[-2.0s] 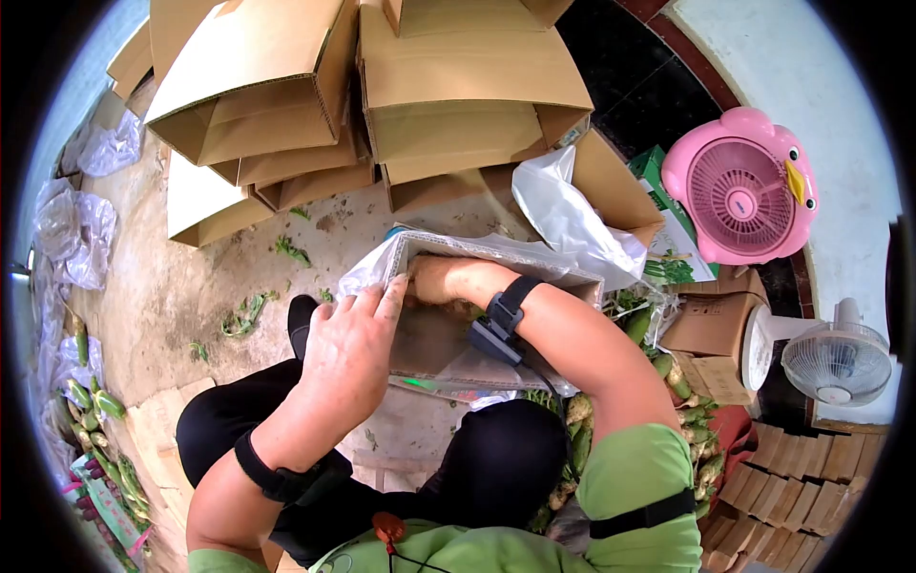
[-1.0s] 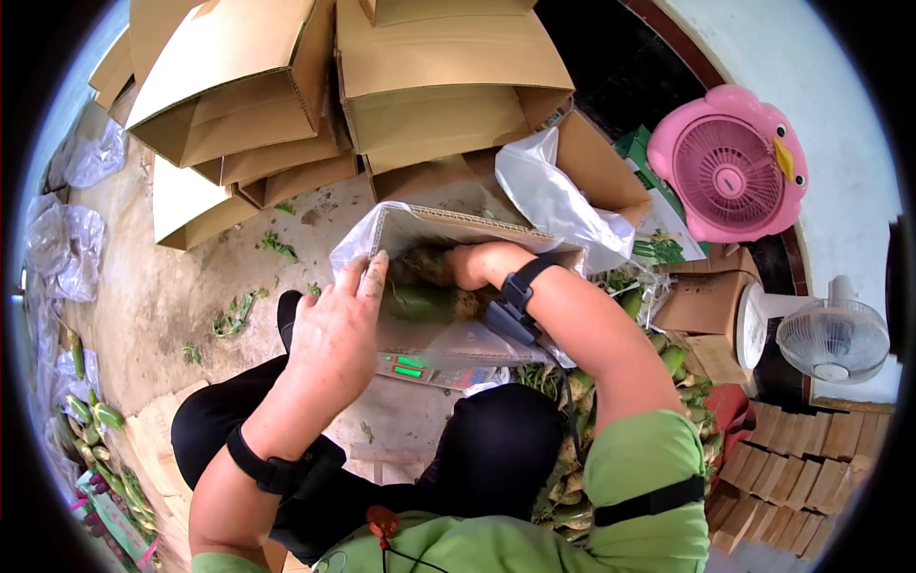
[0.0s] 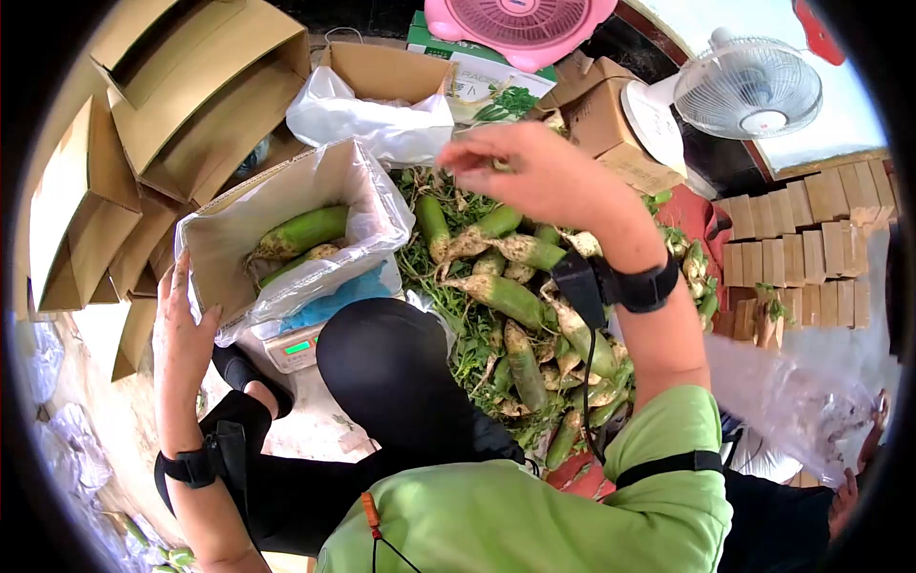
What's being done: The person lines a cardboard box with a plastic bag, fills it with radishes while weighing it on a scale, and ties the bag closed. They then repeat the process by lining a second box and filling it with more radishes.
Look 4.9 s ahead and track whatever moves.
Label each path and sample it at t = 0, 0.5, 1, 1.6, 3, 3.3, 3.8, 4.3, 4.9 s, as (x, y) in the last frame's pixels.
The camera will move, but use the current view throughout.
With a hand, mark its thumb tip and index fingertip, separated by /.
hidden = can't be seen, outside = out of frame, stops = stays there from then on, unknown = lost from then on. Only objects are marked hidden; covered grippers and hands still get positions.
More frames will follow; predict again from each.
green radish: (581, 334) (581, 334) (581, 334) (582, 331) (530, 235) (534, 229) (521, 260) (563, 261) (506, 283)
left hand: (207, 308)/(186, 244) (211, 314)/(190, 254) (207, 312)/(191, 257) (210, 305)/(197, 251) (274, 277)/(276, 228) (499, 278)/(479, 249) (497, 320)/(493, 324) (520, 366)/(519, 319) (534, 241)/(516, 227)
right hand: (468, 176)/(451, 160) (493, 356)/(489, 353) (500, 327)/(496, 323) (581, 332)/(580, 326) (566, 228)/(564, 215) (580, 228)/(574, 210) (567, 253)/(565, 241) (597, 260)/(597, 239) (598, 293)/(568, 252)

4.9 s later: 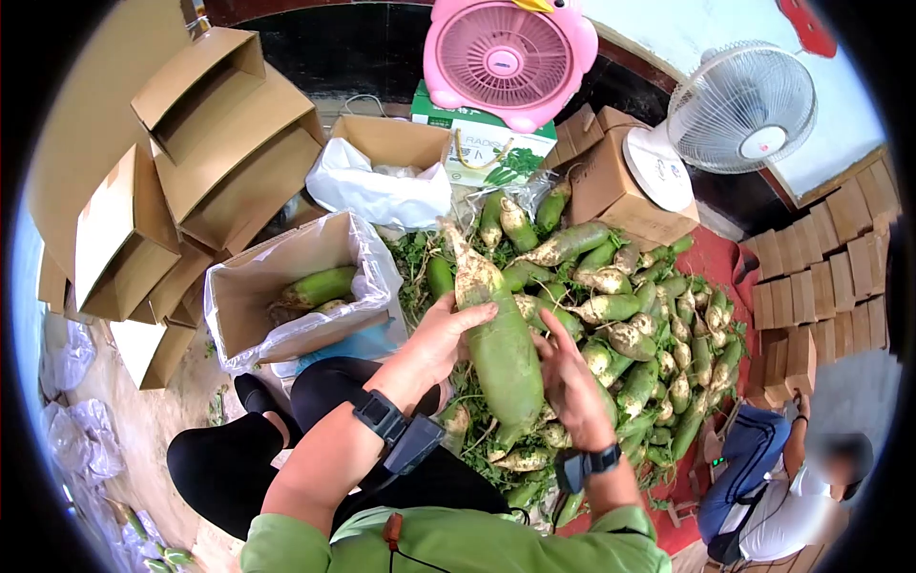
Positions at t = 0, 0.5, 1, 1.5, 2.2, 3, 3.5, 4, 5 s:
green radish: (497, 341) (524, 312) (498, 232) (455, 206) (474, 218) (542, 237) (594, 238) (296, 210) (312, 328)
left hand: (493, 303)/(488, 290) (496, 286)/(496, 291) (336, 267)/(347, 239) (236, 256)/(241, 246) (263, 269)/(270, 255) (445, 190)/(460, 221) (462, 303)/(455, 256) (232, 330)/(220, 291) (242, 347)/(217, 293)
right hand: (556, 351)/(542, 312) (531, 343)/(591, 308) (494, 227)/(529, 204) (440, 208)/(463, 182) (463, 216)/(488, 184) (604, 250)/(601, 234) (627, 251)/(644, 241) (297, 233)/(288, 134) (300, 325)/(296, 312)

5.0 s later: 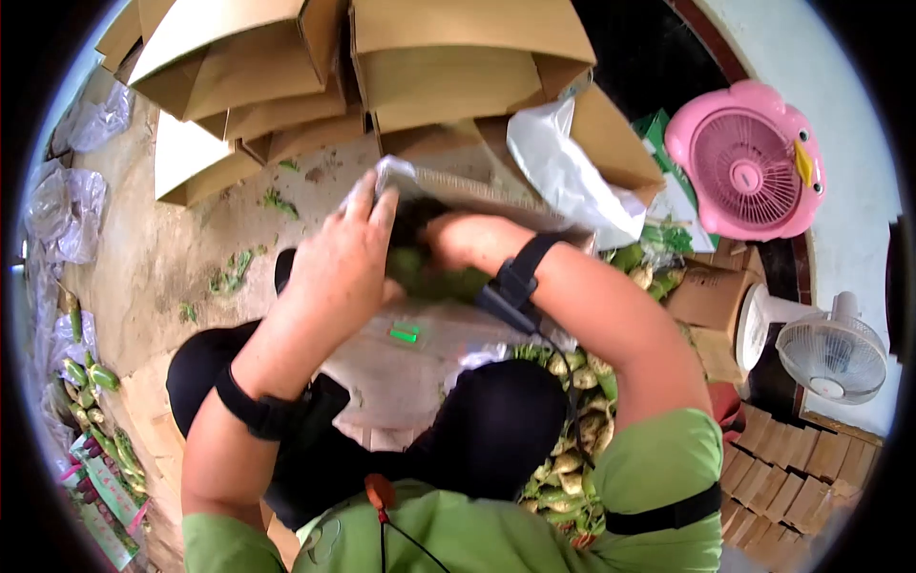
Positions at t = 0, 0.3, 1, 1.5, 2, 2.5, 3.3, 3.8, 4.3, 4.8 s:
plastic-lined cardboard box: (465, 251) (460, 245) (475, 252) (469, 252) (450, 244) (409, 248) (356, 265) (370, 263) (480, 259) (480, 259)
green radish: (666, 283) (666, 283) (666, 283) (666, 283) (666, 283) (666, 283) (665, 276) (669, 286) (704, 319) (698, 327)
left hand: (385, 286)/(389, 195) (386, 256)/(398, 175) (387, 236)/(388, 164) (386, 236)/(394, 169) (366, 205)/(383, 152) (331, 154)/(338, 122) (262, 97)/(262, 83) (275, 100)/(282, 79) (689, 322)/(692, 276) (701, 331)/(686, 289)
right hand: (433, 270)/(428, 246) (458, 271)/(443, 242) (663, 345)/(666, 320) (610, 381)/(614, 362) (635, 327)/(638, 315) (655, 287)/(658, 277) (645, 271)/(647, 282) (676, 287)/(668, 281) (685, 347)/(673, 331) (651, 388)/(648, 365)

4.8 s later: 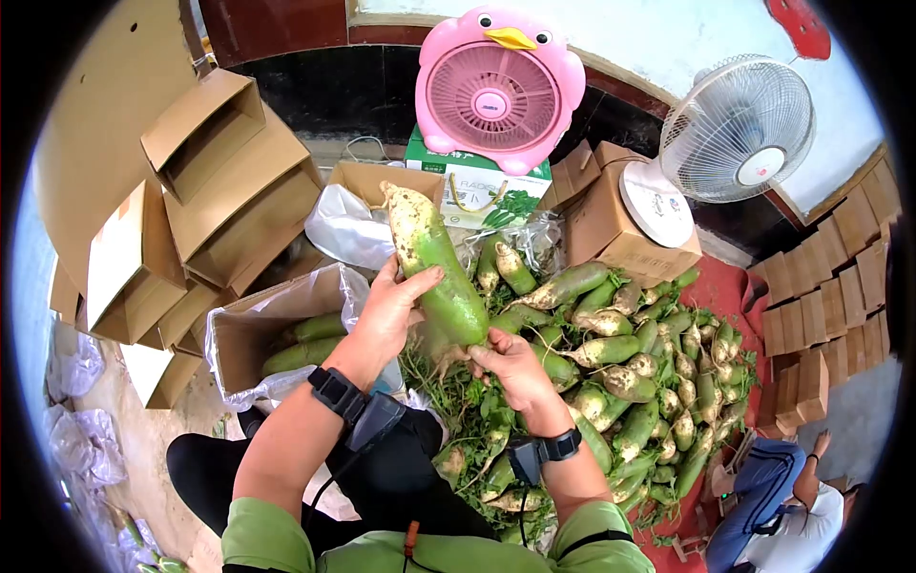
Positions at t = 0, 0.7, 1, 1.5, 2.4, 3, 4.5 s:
green radish: (435, 266) (423, 272) (446, 276) (329, 278) (251, 336) (261, 341) (282, 329)
left hand: (440, 267)/(427, 246) (426, 274)/(424, 250) (447, 295)/(437, 239) (256, 319)/(245, 275) (235, 385)/(221, 335) (219, 359)/(205, 319) (222, 372)/(215, 335)
right hand: (469, 347)/(463, 330) (511, 366)/(489, 346) (495, 303)/(487, 270) (378, 322)/(372, 262) (297, 338)/(267, 311) (294, 300)/(285, 283) (306, 306)/(309, 300)

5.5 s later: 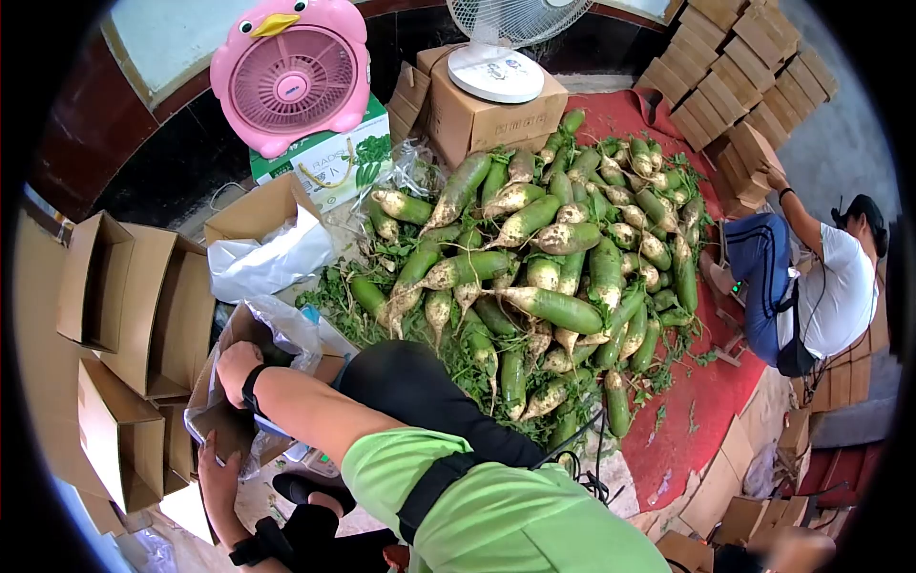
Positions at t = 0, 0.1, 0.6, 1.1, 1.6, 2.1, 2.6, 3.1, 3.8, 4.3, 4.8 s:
green radish: (272, 357) (273, 357) (331, 263) (487, 349) (490, 330) stops
green radish: (618, 315) (618, 315) (618, 315) (618, 315) (618, 315) (618, 315) (618, 315) (619, 321) (552, 377) (545, 389) (545, 389)
large green radish: (605, 272) (605, 272) (605, 272) (605, 272) (605, 272) (605, 272) (605, 272) (605, 272) (605, 272) (606, 271) (613, 310)
left hand: (234, 455)/(211, 429) (234, 454)/(209, 428) (233, 450)/(206, 429) (233, 449)/(208, 428) (231, 445)/(207, 423) (227, 442)/(206, 422) (223, 442)/(202, 421) stops
right hand: (249, 397)/(240, 377) (243, 400)/(233, 380) (356, 252)/(358, 232) (518, 349)/(510, 354) (501, 361)/(501, 364) (578, 389)/(575, 389) (583, 347)/(582, 337) (593, 361)/(589, 356) (536, 403)/(531, 397) (607, 265)/(628, 260) (615, 309)/(612, 308)

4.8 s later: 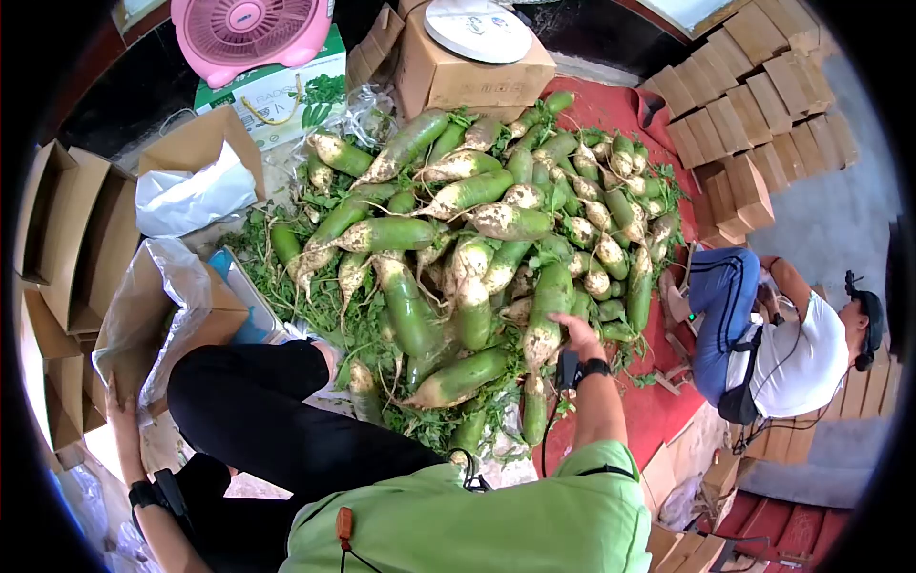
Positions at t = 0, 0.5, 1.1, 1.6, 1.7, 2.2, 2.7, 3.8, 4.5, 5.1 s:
large green radish: (548, 311) (518, 302) (351, 258) (342, 224) (343, 227) (349, 227) (357, 231) (297, 119) (121, 369) (138, 350)
left hand: (127, 392)/(112, 368) (117, 345)/(99, 307) (276, 253)/(290, 217) (274, 229)/(283, 225) (274, 236)/(280, 230) (279, 184)/(279, 197) (236, 108)/(255, 98) (75, 367)/(67, 337) (120, 407)/(96, 368) (117, 412)/(97, 373)
right hand: (550, 312)/(549, 309) (520, 334)/(523, 285) (394, 305)/(376, 217) (401, 247)/(367, 168) (406, 245)/(367, 171) (378, 280)/(372, 190) (366, 247)/(361, 214) (308, 141)/(324, 98) (128, 367)/(102, 344) (147, 336)/(124, 318)

